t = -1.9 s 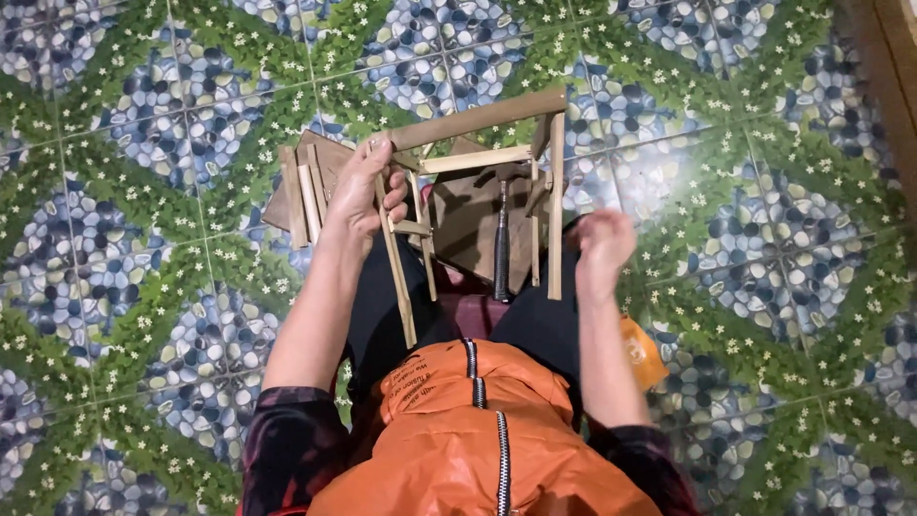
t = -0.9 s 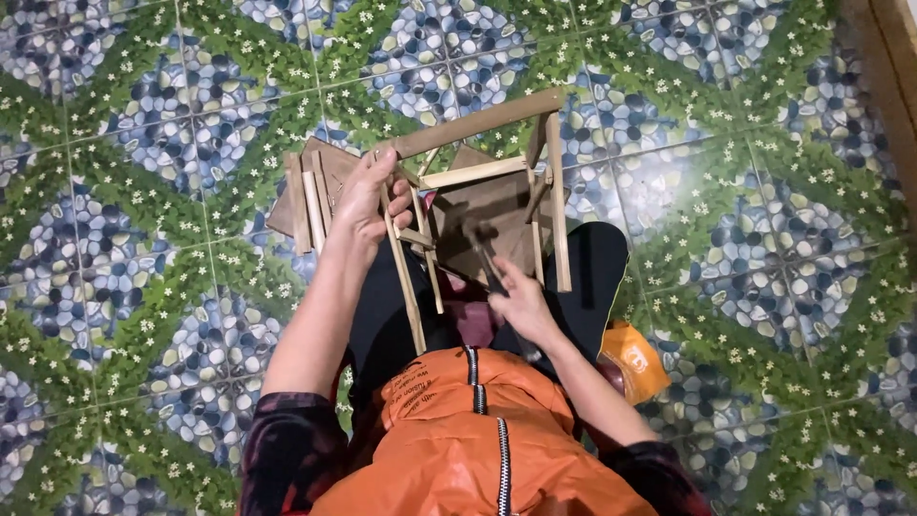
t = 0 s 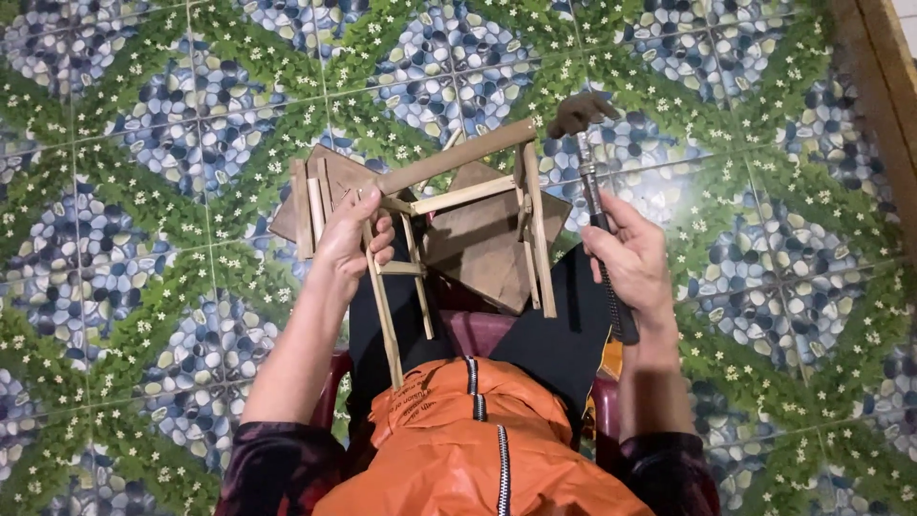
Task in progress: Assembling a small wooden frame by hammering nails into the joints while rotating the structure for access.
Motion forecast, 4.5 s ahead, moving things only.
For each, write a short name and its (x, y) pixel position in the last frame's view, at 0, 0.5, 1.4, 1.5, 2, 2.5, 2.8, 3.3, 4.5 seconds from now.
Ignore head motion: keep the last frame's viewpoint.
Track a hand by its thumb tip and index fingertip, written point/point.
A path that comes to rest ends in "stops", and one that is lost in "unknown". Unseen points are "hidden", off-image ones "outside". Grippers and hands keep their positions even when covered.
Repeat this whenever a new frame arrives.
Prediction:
claw hammer with black handle: (596, 208) (577, 202) (580, 199) (582, 192) (578, 199) (575, 204) (584, 211) (602, 239) (629, 326)
left hand: (377, 184)/(371, 196) (377, 187)/(367, 205) (378, 187)/(370, 205) (377, 189)/(369, 205) (377, 189)/(369, 204) (379, 189)/(369, 205) (378, 184)/(371, 202) (368, 209)/(364, 214) (413, 116)/(422, 124)
right hand: (588, 230)/(591, 189) (573, 214)/(570, 178) (573, 210)/(570, 173) (576, 206)/(573, 168) (569, 211)/(570, 173) (564, 215)/(565, 175) (566, 230)/(582, 180) (585, 257)/(604, 217) (611, 348)/(617, 292)

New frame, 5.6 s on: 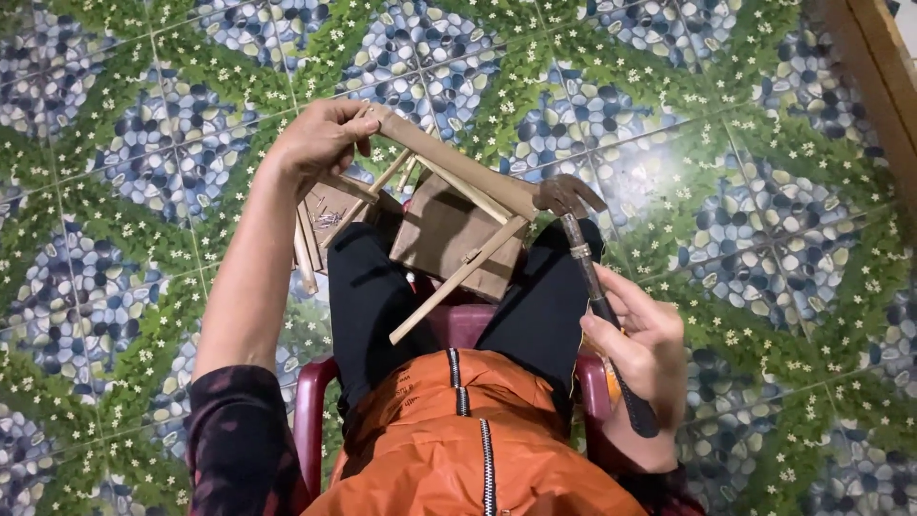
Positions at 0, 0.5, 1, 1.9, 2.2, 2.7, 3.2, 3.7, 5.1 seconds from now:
left hand: (379, 120)/(387, 129) (379, 121)/(387, 128) (380, 120)/(387, 130) (381, 124)/(369, 140) (385, 125)/(374, 140) (383, 125)/(367, 143) stops

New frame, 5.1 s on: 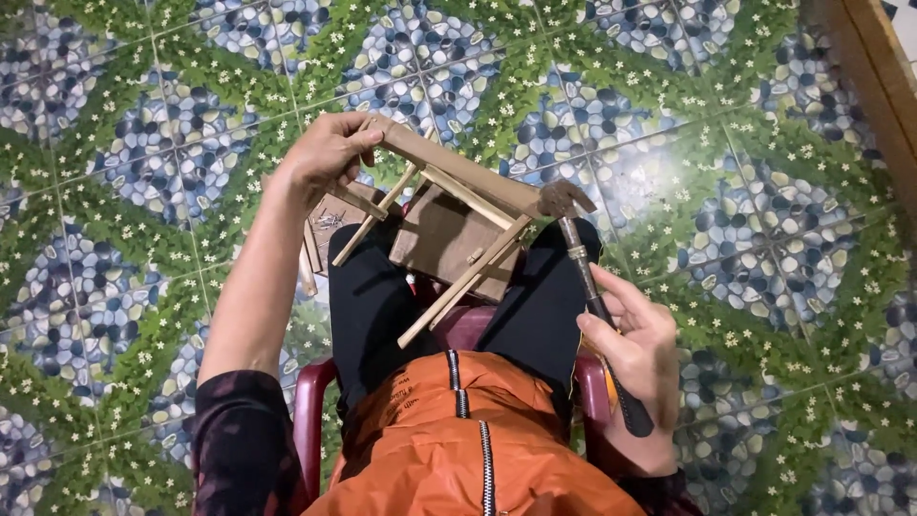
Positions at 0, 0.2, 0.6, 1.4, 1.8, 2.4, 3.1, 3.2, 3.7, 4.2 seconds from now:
small wooden frame: (433, 204) (432, 204) (433, 204) (432, 204) (433, 206) (433, 206) (452, 206) (451, 204) (403, 156) (392, 165)
claw hammer with black handle: (592, 297) (595, 293) (595, 294) (590, 297) (592, 299) (601, 295) (610, 290) (612, 290) (605, 287) (587, 291)
left hand: (386, 132)/(367, 150) (385, 131)/(366, 150) (387, 131)/(369, 149) (384, 132)/(375, 146) (386, 133)/(374, 148) (384, 135)/(374, 148) (410, 125)/(420, 121) (416, 124)/(425, 112) (455, 139)/(448, 128) (472, 224)/(472, 178)
right hand: (583, 319)/(587, 266) (588, 319)/(597, 266) (587, 318)/(591, 267) (585, 319)/(587, 268) (583, 319)/(587, 268) (604, 324)/(610, 272) (602, 313)/(614, 262) (602, 312)/(616, 261) (594, 308)/(606, 259) (582, 319)/(590, 269)

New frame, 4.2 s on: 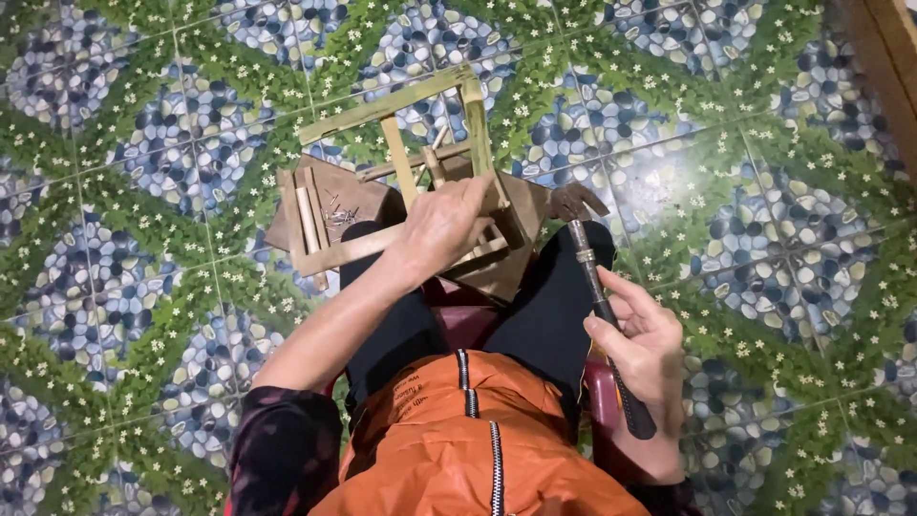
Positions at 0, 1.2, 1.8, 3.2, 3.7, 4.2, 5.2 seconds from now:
small wooden frame: (408, 165) (425, 201) (427, 209) (443, 174) stops
claw hammer with black handle: (599, 298) (557, 316) (558, 308) (587, 299) (591, 297) (590, 297) (585, 303)
left hand: (485, 226)/(487, 180) (490, 273)/(484, 227) (418, 306)/(397, 267) (453, 250)/(449, 220) (450, 250)/(450, 224) (449, 256)/(448, 230) (450, 265)/(449, 237)
right hand: (594, 326)/(603, 276) (559, 338)/(554, 297) (554, 325)/(549, 282) (575, 319)/(581, 265) (582, 323)/(588, 266) (588, 328)/(592, 276) (584, 329)/(583, 281)

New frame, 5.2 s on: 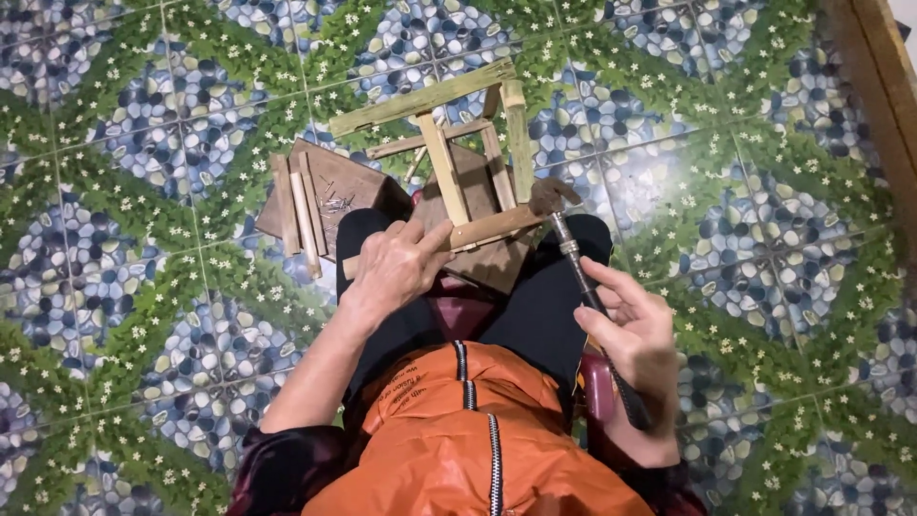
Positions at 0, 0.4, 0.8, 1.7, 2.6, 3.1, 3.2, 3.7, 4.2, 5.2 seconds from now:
small wooden frame: (446, 168) (445, 168) (444, 168) (448, 159) (448, 140) (458, 127) (458, 125) (452, 112) (461, 178) (477, 183)
claw hammer with black handle: (589, 294) (593, 294) (590, 290) (581, 226) (555, 187) (563, 161) (563, 159) (570, 140) (593, 149) (605, 161)
left hand: (453, 254)/(452, 226) (454, 255)/(451, 227) (450, 257)/(450, 228) (437, 238)/(442, 220) (420, 179)/(423, 160) (423, 134)/(426, 125) (427, 130)/(430, 120) (430, 100)/(431, 91) (425, 89)/(427, 80) (454, 94)/(454, 89)
right hand: (587, 319)/(587, 272) (585, 320)/(588, 269) (581, 318)/(585, 266) (549, 233)/(571, 210) (528, 194)/(547, 171) (533, 166)/(554, 145) (535, 163)/(556, 144) (541, 143)/(560, 121) (561, 154)/(582, 134) (576, 165)/(586, 145)

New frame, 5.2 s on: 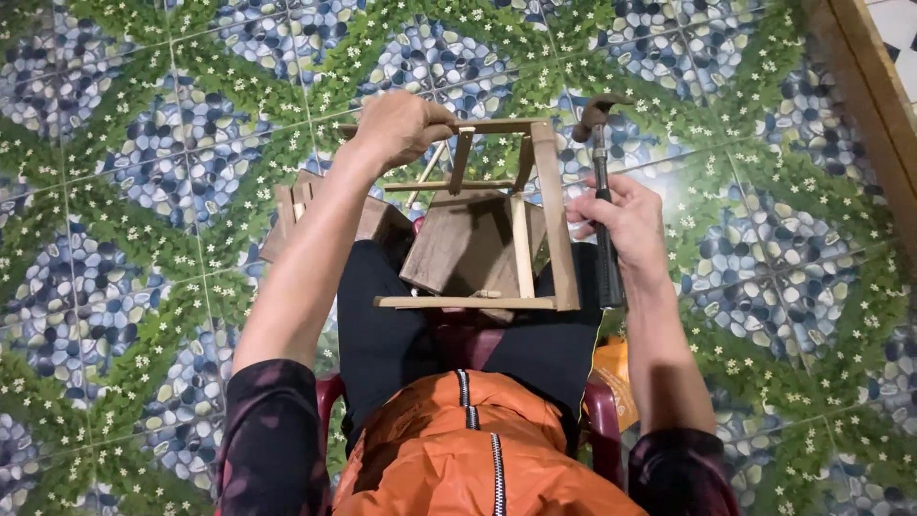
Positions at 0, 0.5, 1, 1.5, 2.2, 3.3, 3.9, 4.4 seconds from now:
claw hammer with black handle: (602, 198) (604, 194) (576, 164) (611, 234) (643, 356) (632, 351) (649, 353) (649, 348)
left hand: (454, 131)/(454, 126) (445, 131)/(444, 127) (435, 138)/(441, 138) (427, 138)/(432, 136) (420, 134)/(427, 123) (411, 144)/(421, 124) (490, 274)/(508, 244) (476, 266)/(506, 256)
right hand: (573, 202)/(583, 181) (584, 204)/(580, 176) (559, 173)/(557, 148) (587, 252)/(588, 211) (622, 372)/(615, 330) (609, 364)/(593, 318) (626, 367)/(609, 317) (631, 367)/(617, 326)

